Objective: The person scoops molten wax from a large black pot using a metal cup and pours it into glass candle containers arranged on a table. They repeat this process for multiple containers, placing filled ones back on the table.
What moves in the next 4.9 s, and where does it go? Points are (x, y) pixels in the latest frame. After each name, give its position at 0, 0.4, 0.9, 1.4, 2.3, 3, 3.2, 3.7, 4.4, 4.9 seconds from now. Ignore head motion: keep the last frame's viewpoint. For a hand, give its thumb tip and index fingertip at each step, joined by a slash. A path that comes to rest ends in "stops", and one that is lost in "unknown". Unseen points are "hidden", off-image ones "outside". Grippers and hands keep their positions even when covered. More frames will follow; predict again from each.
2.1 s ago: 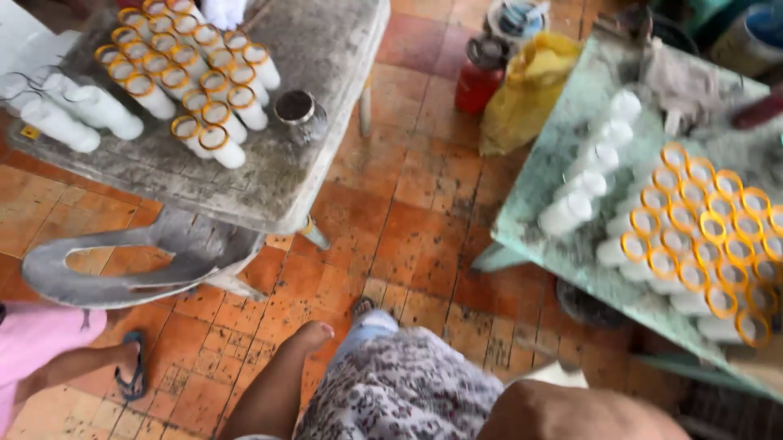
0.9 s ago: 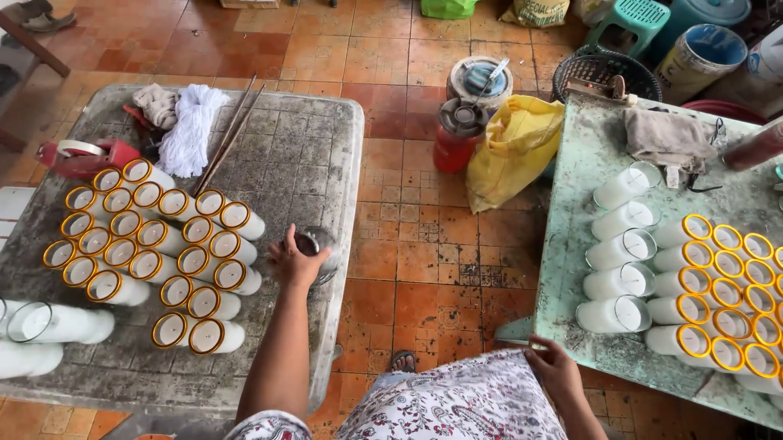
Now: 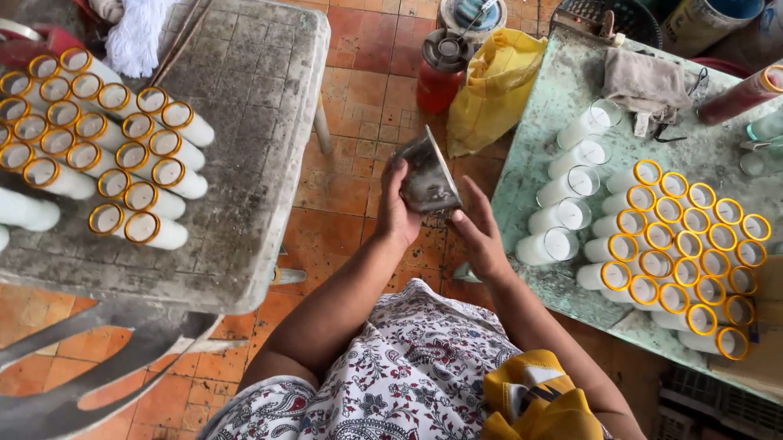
metal cup: (425, 175) (495, 212) (484, 262) (381, 332) outside outside outside outside outside outside
white candle in clear glass: (547, 247) (547, 247) (547, 247) (551, 247) (445, 277) (233, 416) outside outside outside outside
left hand: (404, 151)/(402, 153) (471, 210)/(459, 172) (383, 280)/(378, 271) (342, 350)/(330, 347) (309, 431)/(301, 433) outside outside outside outside outside
right hand: (456, 208)/(464, 179) (482, 222)/(491, 220) (531, 298)/(540, 291) (526, 254)/(570, 247) (441, 295)/(445, 261) (244, 417)/(213, 410) outside outside outside outside

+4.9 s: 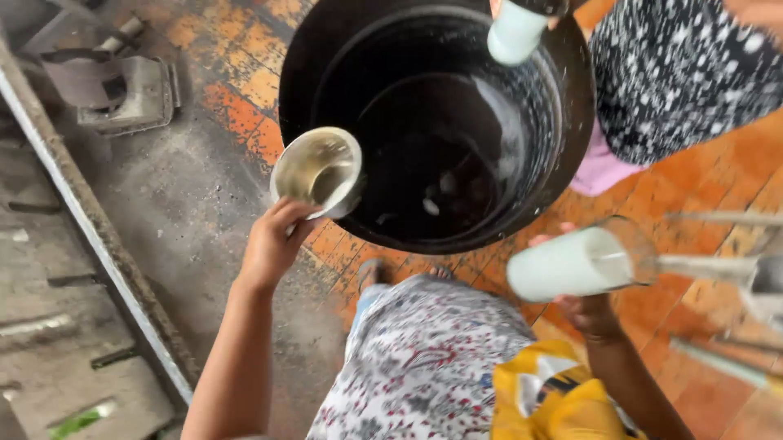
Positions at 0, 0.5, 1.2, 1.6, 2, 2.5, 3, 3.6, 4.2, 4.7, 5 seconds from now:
metal cup: (318, 174) (395, 169) (392, 189) (398, 205) (432, 201) (422, 175) (355, 147) (310, 125) (313, 123) (308, 139) (301, 174)
white candle in clear glass: (580, 263) (515, 358) (468, 400) (465, 404) (466, 399) (495, 347) (470, 262) (432, 251) (537, 381) (480, 351) (435, 285)
left hand: (319, 219)/(318, 209) (379, 172)/(380, 176) (386, 193)/(381, 198) (399, 201)/(399, 202) (406, 200)/(407, 200) (390, 188)/(390, 183) (317, 179)/(310, 175) (258, 158)/(269, 163) (255, 156)/(269, 157) (243, 175)/(257, 181) (224, 188)/(244, 215)
right hand: (554, 307)/(573, 224) (480, 354)/(533, 334) (433, 380)/(490, 386) (431, 389)/(484, 389) (421, 377)/(487, 382) (441, 340)/(497, 329) (429, 285)/(478, 249) (397, 278)/(445, 228) (493, 376)/(575, 355) (425, 362)/(492, 319) (392, 311)/(449, 260)

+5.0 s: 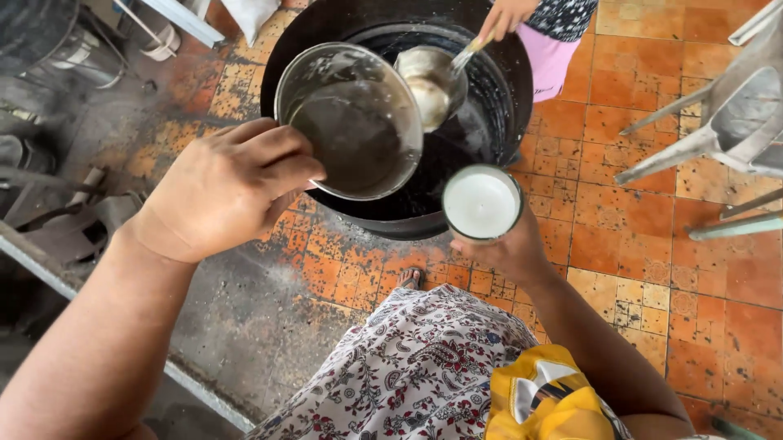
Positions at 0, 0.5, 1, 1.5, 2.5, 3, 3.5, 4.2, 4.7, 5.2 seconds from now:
metal cup: (349, 122) (381, 123) (413, 124) (420, 123) (420, 116) (427, 111) (433, 106) (446, 95) (455, 85) (476, 68)
white candle in clear glass: (482, 205) (463, 195) (476, 194) (484, 192) (485, 192) (487, 192) (486, 190) (492, 185) (495, 180) (512, 175)
left hand: (290, 163)/(315, 175) (315, 167)/(327, 185) (341, 167)/(347, 189) (348, 170)/(354, 189) (351, 157)/(352, 184) (358, 155)/(361, 182) (358, 141)/(361, 177) (375, 129)/(376, 164) (379, 115)/(384, 152) (399, 101)/(404, 124)
right hand: (456, 247)/(483, 180) (441, 237)/(469, 167) (450, 233)/(480, 163) (455, 230)/(484, 162) (458, 233)/(489, 165) (461, 232)/(491, 163) (460, 231)/(493, 163) (466, 225)/(500, 158) (468, 219)/(503, 153) (476, 211)/(511, 148)

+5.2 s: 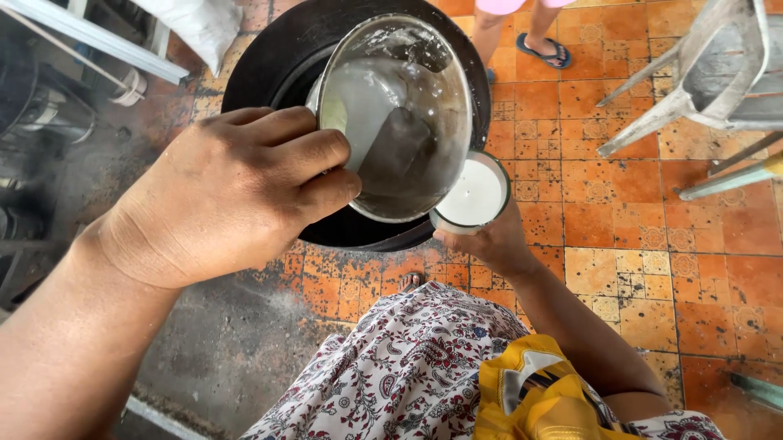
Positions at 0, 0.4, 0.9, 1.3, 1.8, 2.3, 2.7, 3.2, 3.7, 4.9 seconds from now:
metal cup: (393, 119) (432, 93) (636, 142) outside outside outside outside outside outside outside
white candle in clear glass: (470, 194) (514, 208) (648, 302) outside outside outside outside outside outside outside
left hand: (321, 165)/(330, 186) (352, 114)/(366, 144) (543, 127)/(540, 158) outside outside outside outside outside outside outside
right hand: (440, 237)/(465, 166) (471, 237)/(517, 186) (584, 300)/(666, 292) (763, 410)/outside outside outside outside outside outside outside

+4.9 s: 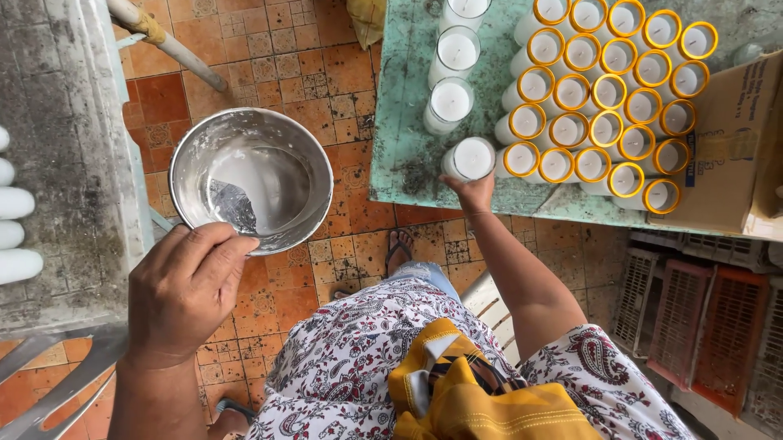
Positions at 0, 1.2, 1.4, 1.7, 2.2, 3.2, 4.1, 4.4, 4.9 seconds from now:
metal cup: (251, 182) (269, 166) (271, 165) (261, 166) (205, 195) (173, 202) (168, 38) (178, 33) (204, 68)
white candle in clear glass: (448, 106) (448, 106) (448, 106) (448, 106) (448, 106) (448, 106) (453, 104) (425, 117) (346, 119)
left hand: (240, 237)/(251, 239) (258, 221)/(263, 229) (260, 221)/(264, 229) (249, 222)/(256, 232) (202, 253)/(209, 258) (176, 267)/(179, 265) (153, 103)/(154, 105) (161, 98)/(157, 99) (179, 132)/(173, 141)
right hand: (440, 173)/(483, 146) (481, 162)/(479, 158) (479, 161)/(479, 161) (485, 144)/(488, 148) (342, 211)/(334, 204) (324, 201)/(338, 215) (417, 97)/(475, 108) (393, 120)/(449, 113) (325, 144)/(368, 85)

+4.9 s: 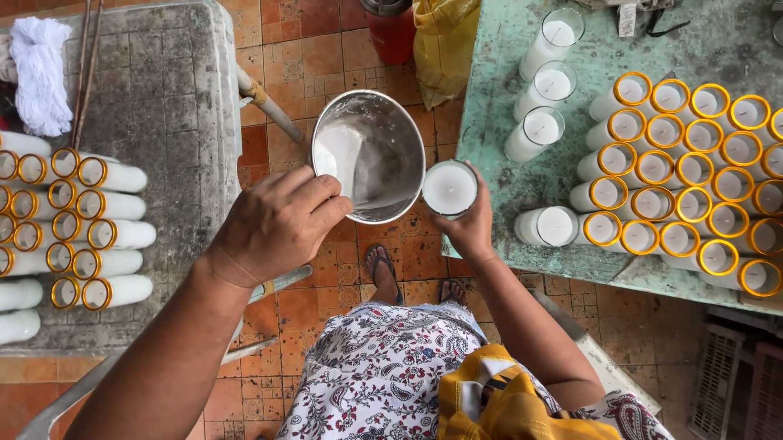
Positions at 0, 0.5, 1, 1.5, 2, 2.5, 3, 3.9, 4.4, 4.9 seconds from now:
metal cup: (368, 156) (388, 175) (400, 176) (401, 179) (400, 183) (400, 185) (402, 186) (411, 171) (387, 175) (272, 166)
white candle in clear glass: (449, 189) (451, 196) (452, 195) (450, 197) (447, 200) (445, 202) (444, 203) (439, 207) (443, 205) (456, 196)
left hand: (340, 206)/(335, 213) (362, 222)/(353, 233) (377, 223)/(364, 235) (385, 229)/(370, 235) (386, 233)/(370, 240) (389, 234)/(375, 243) (395, 237)/(382, 244) (413, 246)/(403, 251) (360, 225)/(351, 241) (254, 226)/(271, 229)
right hand: (427, 209)/(471, 161) (430, 219)/(470, 167) (428, 218)/(467, 166) (425, 220)/(465, 167) (423, 222)/(463, 169) (423, 224)/(462, 173) (421, 226)/(460, 173) (414, 230)/(454, 176) (422, 230)/(459, 178) (435, 219)/(474, 173)

